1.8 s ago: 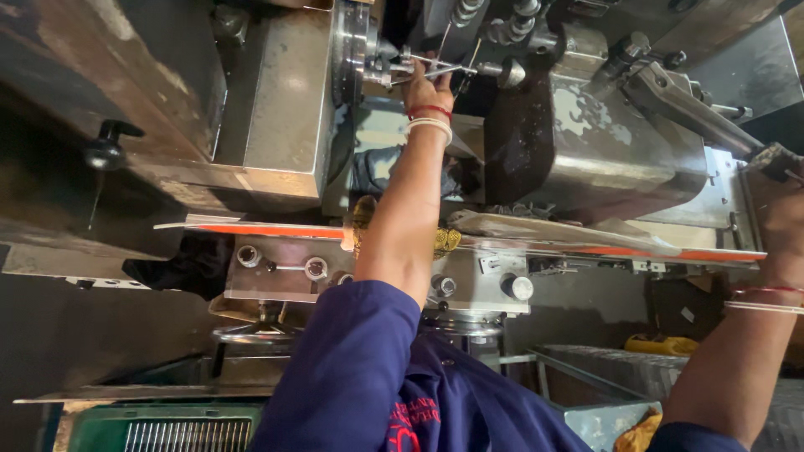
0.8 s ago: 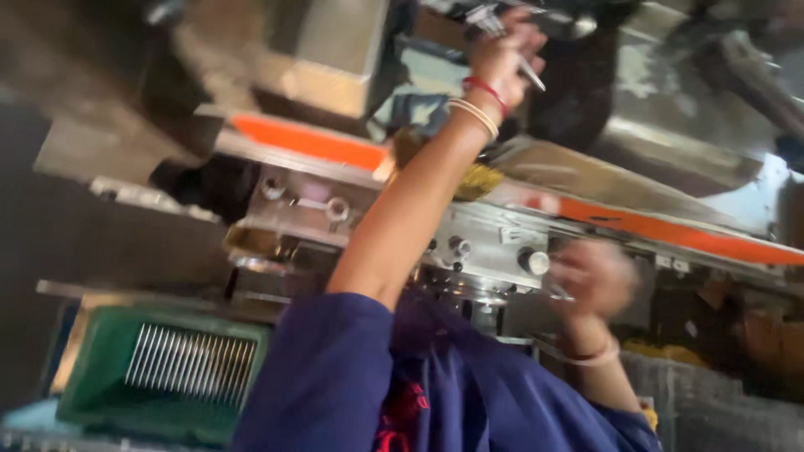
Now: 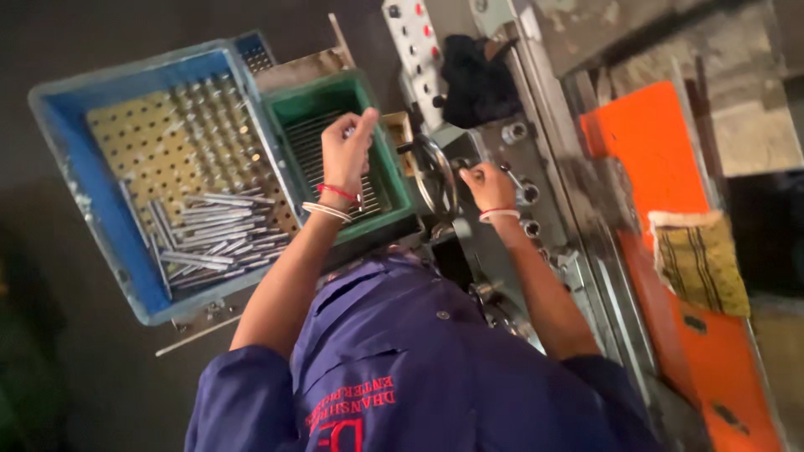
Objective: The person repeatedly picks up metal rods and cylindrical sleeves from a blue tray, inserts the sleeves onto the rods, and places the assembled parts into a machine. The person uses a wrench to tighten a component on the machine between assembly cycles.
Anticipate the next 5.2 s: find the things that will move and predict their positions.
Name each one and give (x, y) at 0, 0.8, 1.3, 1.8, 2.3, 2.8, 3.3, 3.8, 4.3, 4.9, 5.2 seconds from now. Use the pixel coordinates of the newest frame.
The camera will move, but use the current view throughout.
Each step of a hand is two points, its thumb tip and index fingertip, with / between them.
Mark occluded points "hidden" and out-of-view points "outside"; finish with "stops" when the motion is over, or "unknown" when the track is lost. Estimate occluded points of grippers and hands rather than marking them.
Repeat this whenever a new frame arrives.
steel rod: (357, 176) (361, 148) (365, 139) (316, 137) hidden hidden hidden hidden hidden hidden hidden
steel rod: hidden hidden hidden hidden hidden (360, 219) (347, 208) (498, 187) (476, 198) (507, 187) (535, 181)
metal clamp sleeve: (352, 131) (364, 146) (367, 139) (327, 135) (320, 154) (313, 172) (307, 189) (488, 160) (492, 124) (498, 137) (527, 150)
small ball-tipped control lever: (513, 177) (478, 173) stops
left hand: (372, 112)/(369, 132) (384, 129)/(370, 146) (388, 119)/(379, 135) (330, 107)/(337, 134) (214, 260)/(204, 257) (228, 264)/(220, 260) (322, 193)/(319, 185) (495, 142)/(497, 151) (487, 122)/(487, 137) (494, 122)/(502, 133) (530, 135)/(541, 147)
right hand: (467, 172)/(475, 170) (406, 157)/(398, 173) (412, 149)/(400, 158) (349, 169)/(348, 165) (368, 224)/(359, 224) (376, 224)/(372, 216) (367, 220)/(361, 204) (507, 218)/(515, 229) (578, 148)/(574, 152) (532, 194)/(516, 201) (544, 208)/(542, 211)

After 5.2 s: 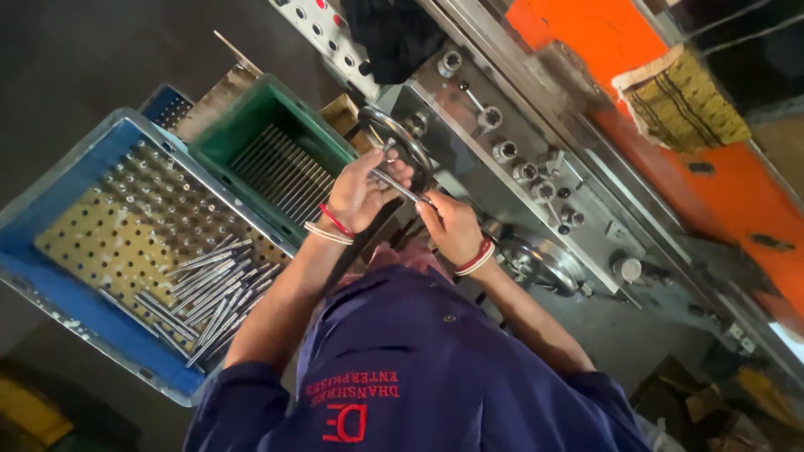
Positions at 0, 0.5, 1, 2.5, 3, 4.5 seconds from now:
steel rod: (400, 187) (370, 185) (363, 233) (696, 68) (664, 36) outside
metal clamp sleeve: (378, 164) (373, 183) (385, 192) outside hidden outside
T-handle wrench: hidden (409, 215) (434, 195) hidden hidden hidden
left hand: (373, 151)/(389, 156) (397, 177)/(381, 163) (401, 177)/(397, 199) outside outside outside
right hand: (419, 206)/(421, 208) (414, 226)/(416, 233) (421, 220)/(420, 208) outside outside outside

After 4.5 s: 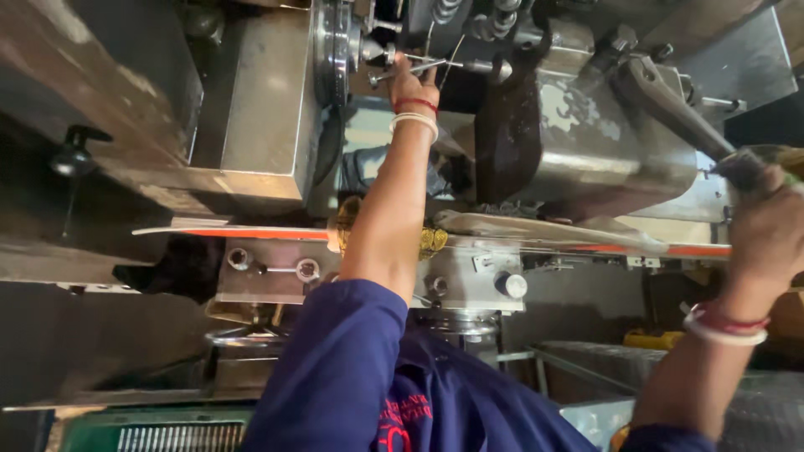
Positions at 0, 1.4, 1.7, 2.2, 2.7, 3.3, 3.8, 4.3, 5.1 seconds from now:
steel rod: (415, 69) (192, 387) (164, 427) (145, 450) hidden hidden hidden hidden hidden
steel rod: hidden hidden hidden hidden hidden hidden outside (271, 338) (290, 353)
metal clamp sleeve: (378, 78) (155, 342) (171, 417) (151, 442) outside outside outside (250, 340) (249, 330)
T-handle wrench: hidden hidden (212, 390) (181, 422) hidden hidden hidden hidden hidden
small ball-tipped control lever: (279, 269) (322, 266) (305, 304) stops
left hand: (394, 48)/(406, 41) (157, 327)/(172, 335) (169, 391)/(185, 404) (148, 420)/(170, 424) outside outside outside (233, 332)/(243, 330) (240, 315)/(246, 322)
right hand: (765, 182)/(761, 196) (320, 292)/(316, 263) (227, 377)/(238, 389) (189, 412)/(205, 424) outside (276, 429)/(266, 432) outside (290, 345)/(303, 336) (307, 296)/(310, 296)

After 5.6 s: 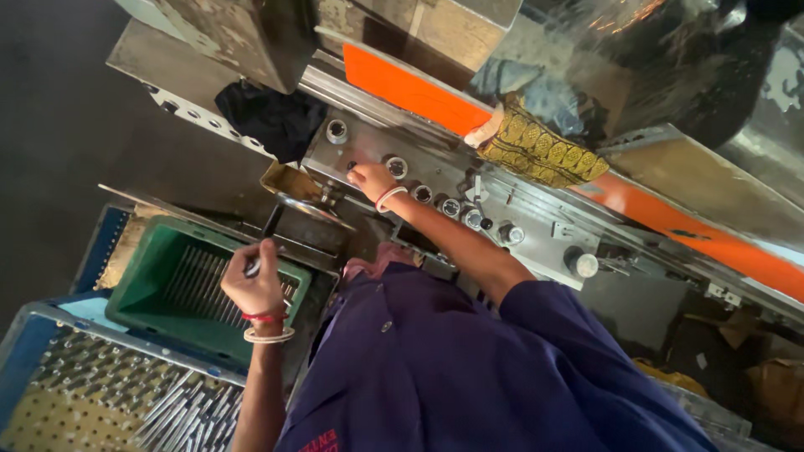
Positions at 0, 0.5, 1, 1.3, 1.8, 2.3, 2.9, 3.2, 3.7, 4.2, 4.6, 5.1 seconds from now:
steel rod: (253, 267) (249, 289) (206, 384) (218, 389) (193, 400) (178, 371) hidden (653, 170) (596, 60) (565, 1) outside outside
metal clamp sleeve: (253, 266) (276, 261) (262, 272) (268, 271) (261, 268) (260, 269) (398, 127) hidden hidden hidden hidden outside
T-handle wrench: hidden hidden (316, 279) (310, 276) (287, 290) (301, 289) hidden hidden hidden hidden hidden hidden
small ball-tipped control lever: (368, 166) (364, 141) (303, 164) stops
left hand: (268, 240)/(265, 244) (302, 239)/(283, 235) (274, 248)/(285, 257) (284, 252)/(288, 278) (279, 247)/(277, 272) (281, 256)/(283, 278) (401, 102)/(415, 93) outside outside outside outside outside
right hand: (350, 174)/(355, 177) (348, 128)/(355, 145) (323, 286)/(316, 278) (308, 302)/(298, 293) (293, 300)/(293, 296) (314, 303)/(339, 319) (745, 257)/(748, 268) outside outside outside outside outside

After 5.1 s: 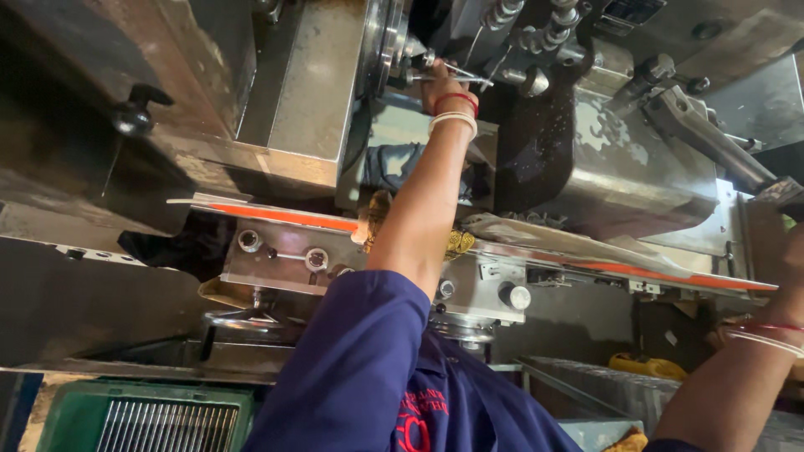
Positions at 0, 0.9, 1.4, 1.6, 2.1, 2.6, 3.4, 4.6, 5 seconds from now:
steel rod: (427, 78) (454, 74) (456, 75) (425, 120) (331, 253) (205, 433) outside hidden hidden
steel rod: (465, 74) (477, 68) (484, 80) (484, 80) hidden hidden hidden hidden hidden
metal clamp sleeve: (412, 75) (417, 78) (418, 71) (455, 44) (325, 210) (167, 410) (150, 447) hidden outside
metal clamp sleeve: (430, 59) (431, 57) (437, 44) hidden hidden hidden hidden hidden hidden
T-handle wrench: hidden hidden hidden hidden hidden (225, 384) (195, 416) hidden hidden
long tailstock lever: (716, 144) (719, 144) (725, 161) (725, 161) hidden hidden hidden hidden hidden
small ball-tipped control lever: (289, 256) (289, 256) (289, 256) (289, 256) (315, 240) (350, 283) stops
left hand: (437, 61)/(437, 62) (435, 57)/(438, 54) (447, 48)/(446, 45) (495, 36)/(490, 30) (177, 228)/(156, 211) (174, 377)/(189, 391) (152, 423)/(177, 433) outside outside
right hand: (771, 207)/(766, 221) (774, 212)/(777, 230) (802, 275)/(795, 274) (628, 310)/(630, 305) (315, 248)/(313, 228) (231, 368)/(238, 382) (204, 416)/(213, 416) (244, 443)/(233, 443) outside

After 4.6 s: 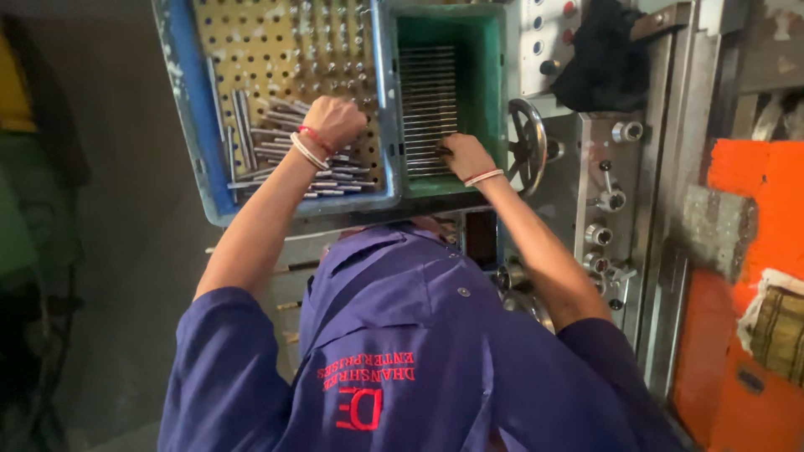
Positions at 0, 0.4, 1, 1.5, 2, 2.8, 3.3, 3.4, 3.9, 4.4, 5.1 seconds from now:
steel rod: (430, 153) (483, 134) (638, 209) (656, 160) (628, 172) (656, 202) (554, 216) (553, 212) (635, 206) (659, 243) outside
metal clamp sleeve: hidden (458, 100) (630, 169) (658, 159) (628, 172) (661, 207) (626, 197) (630, 192) (635, 213) (766, 211) outside
T-handle wrench: hidden hidden hidden hidden hidden (692, 253) (699, 267) (694, 262) (631, 271) (734, 386) hidden
small ball-tipped control lever: (607, 178) (607, 178) (607, 178) (607, 178) (723, 166) outside stops
left hand: (352, 122)/(346, 126) (466, 108)/(466, 102) (647, 157)/(650, 168) (698, 165)/(687, 156) (666, 177)/(651, 169) (712, 223)/(677, 214) (667, 205)/(631, 216) (670, 203)/(629, 216) (665, 237)/(625, 232) (795, 211)/(757, 218) outside
right hand: (442, 157)/(437, 147) (482, 170)/(472, 157) (643, 247)/(647, 261) (709, 190)/(706, 197) (716, 150)/(700, 156) (688, 270)/(689, 261) (655, 273)/(674, 269) (644, 271)/(659, 270) (610, 288)/(628, 303) (751, 361)/(750, 393) outside

